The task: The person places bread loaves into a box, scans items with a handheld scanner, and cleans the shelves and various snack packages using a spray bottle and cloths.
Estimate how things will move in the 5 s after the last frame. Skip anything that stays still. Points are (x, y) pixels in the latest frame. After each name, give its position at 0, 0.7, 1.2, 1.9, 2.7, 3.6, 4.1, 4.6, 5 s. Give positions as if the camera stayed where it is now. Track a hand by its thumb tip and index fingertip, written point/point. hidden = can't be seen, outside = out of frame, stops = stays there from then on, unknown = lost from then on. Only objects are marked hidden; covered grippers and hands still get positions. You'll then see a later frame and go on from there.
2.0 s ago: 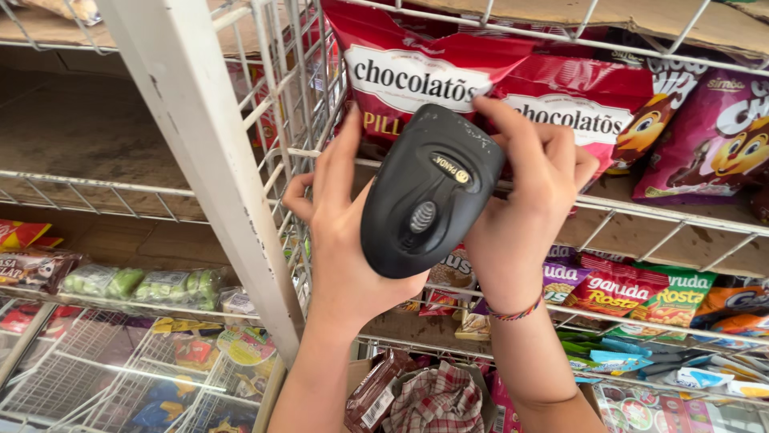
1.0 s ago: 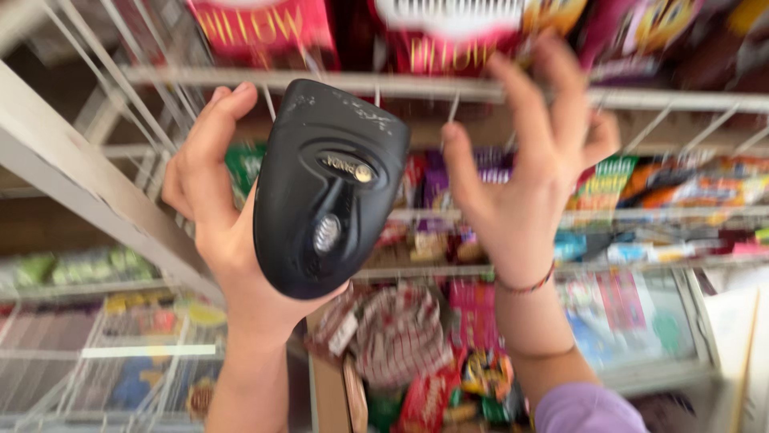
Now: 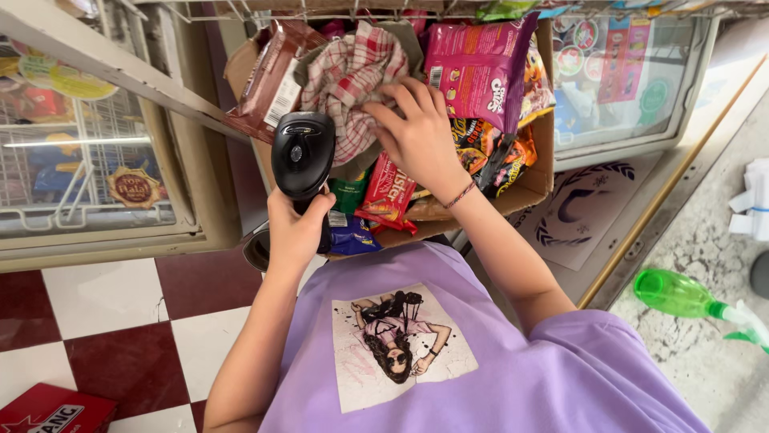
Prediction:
black handheld barcode scanner: (303, 156) (243, 135) (231, 158) (242, 302) (279, 253) (278, 203) (224, 102) (227, 45) (231, 67)
red and white plaid cloth: (354, 82) (412, 163) (398, 180) (408, 168) stops
dark brown Twister Thins packet: (274, 78) (274, 78) (243, 121) (247, 215) (303, 253) (315, 86) (246, 6) outside outside
left hand: (331, 196)/(325, 189) (282, 160)/(232, 134) (276, 189)/(262, 168) (283, 314)/(229, 303) (326, 280)/(298, 240) (327, 233)/(267, 172) (275, 132)/(185, 47) (265, 82)/(219, 12) (264, 96)/(226, 36)
right hand: (376, 129)/(364, 105) (449, 199)/(438, 186) (426, 174)/(423, 155) (315, 174)/(296, 158) (396, 210)/(360, 224) (361, 100)/(378, 57) (287, 52)/(283, 22) outside outside

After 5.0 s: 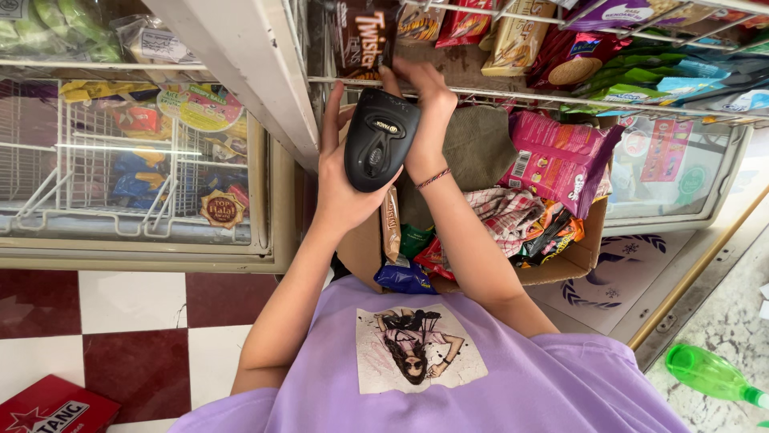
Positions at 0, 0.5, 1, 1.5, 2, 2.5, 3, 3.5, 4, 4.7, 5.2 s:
black handheld barcode scanner: (380, 141) (357, 187) (337, 206) (384, 228) (449, 290) (439, 301) (461, 305) (413, 274) (458, 269) (453, 167) (435, 111)
beige Twister packet: (390, 225) (390, 225) (391, 218) (445, 170) (447, 178) (440, 204) (463, 217) (442, 241) (462, 199) (468, 96) (438, 39)
left hand: (398, 165)/(385, 120) (384, 207)/(363, 175) (364, 228)/(356, 222) (401, 266)/(401, 236) (442, 326)/(446, 265) (442, 338)/(433, 294) (480, 330)/(450, 283) (447, 302)/(423, 264) (474, 287)/(460, 252) (458, 191)/(455, 147) (442, 145)/(437, 97)
right hand: (388, 72)/(395, 61) (396, 81)/(408, 72) (380, 211)/(403, 196) (457, 185)/(455, 172) (486, 182)/(443, 154) (475, 199)/(418, 205) (484, 214)/(438, 209) (467, 268)/(455, 221) (469, 226)/(467, 204) (475, 111)/(484, 98) (459, 68)/(461, 49)

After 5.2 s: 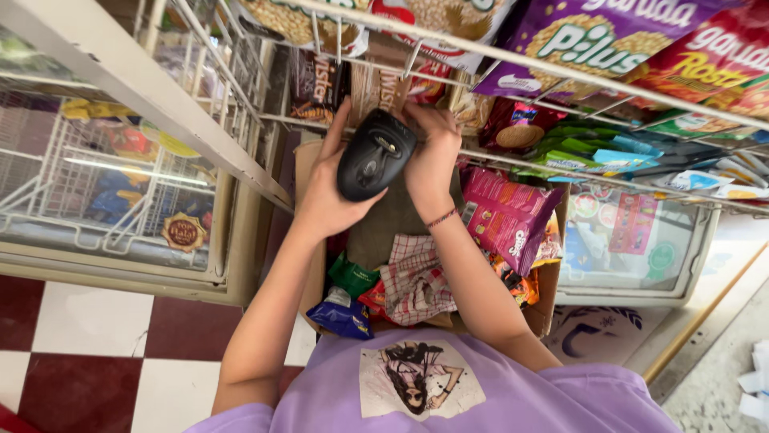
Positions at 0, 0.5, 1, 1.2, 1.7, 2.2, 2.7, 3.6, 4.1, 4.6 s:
black handheld barcode scanner: (376, 155) (372, 138) (353, 184) (349, 209) (357, 223) (363, 229) (366, 250) (366, 245) (369, 281) (369, 281)
red and white plaid cloth: (416, 279) (416, 279) (416, 279) (416, 279) (410, 276) (435, 268) (435, 286) stops
beige Twister packet: (380, 91) (383, 74) (376, 99) (376, 99) hidden hidden hidden hidden hidden hidden
blue Potato Q packet: (341, 316) (341, 316) (341, 316) (341, 316) (341, 316) (341, 316) (348, 320) (401, 310) (531, 283) (563, 275)
olive green cloth: (387, 223) (387, 223) (387, 223) (387, 223) (387, 223) (387, 223) (387, 223) (387, 223) (394, 212) (400, 203)
left hand: (382, 188)/(378, 142) (381, 175)/(378, 131) (375, 206)/(362, 167) (371, 239)/(358, 226) (380, 248)/(355, 226) (379, 242)/(356, 220) (378, 243)/(360, 223) (376, 251)/(345, 220) unknown
right hand: (404, 120)/(406, 103) (406, 126)/(412, 94) (389, 135)/(390, 112) (405, 150)/(409, 124) (410, 309)/(414, 242) (390, 318)/(378, 303) (377, 340)/(373, 329) (457, 317)/(455, 304) (606, 290)/(594, 261) (636, 291)/(623, 258)

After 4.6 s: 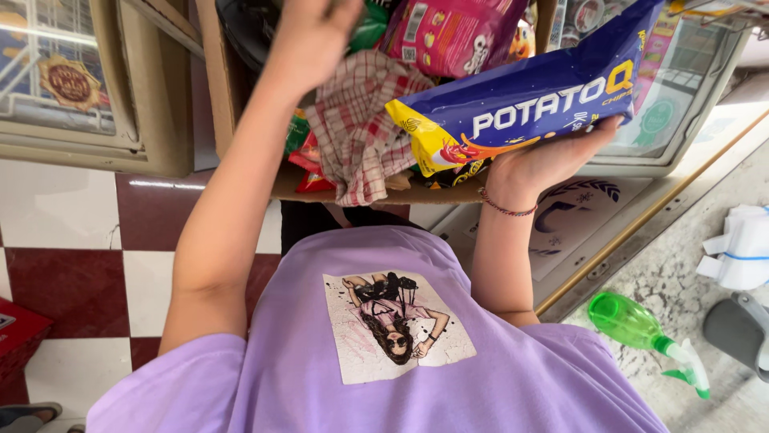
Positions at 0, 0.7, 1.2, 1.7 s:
blue Potato Q packet: (529, 106) (437, 67) (426, 89) (510, 51)
olive green cloth: (324, 18) (380, 7) (359, 59) (346, 138)
left hand: outside (430, 88)/outside (407, 105)/(403, 21) (361, 169)/(361, 138)
right hand: (616, 116)/(608, 74) (467, 72)/(441, 27) (475, 64)/outside (689, 48)/outside

